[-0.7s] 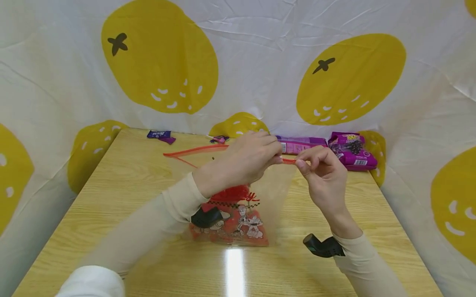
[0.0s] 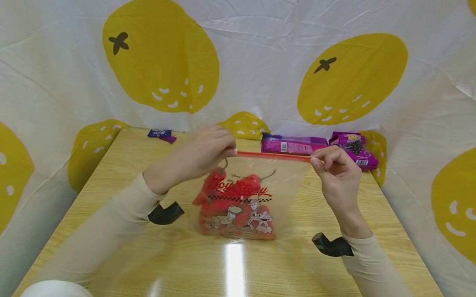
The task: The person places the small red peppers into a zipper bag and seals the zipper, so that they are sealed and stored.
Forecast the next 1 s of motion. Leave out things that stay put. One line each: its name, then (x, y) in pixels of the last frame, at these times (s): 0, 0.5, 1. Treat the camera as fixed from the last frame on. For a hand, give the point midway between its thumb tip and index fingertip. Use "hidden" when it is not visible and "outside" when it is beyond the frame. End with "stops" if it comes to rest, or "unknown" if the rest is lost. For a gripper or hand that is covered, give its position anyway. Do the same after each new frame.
left hand: (232, 154) (201, 151) (188, 150)

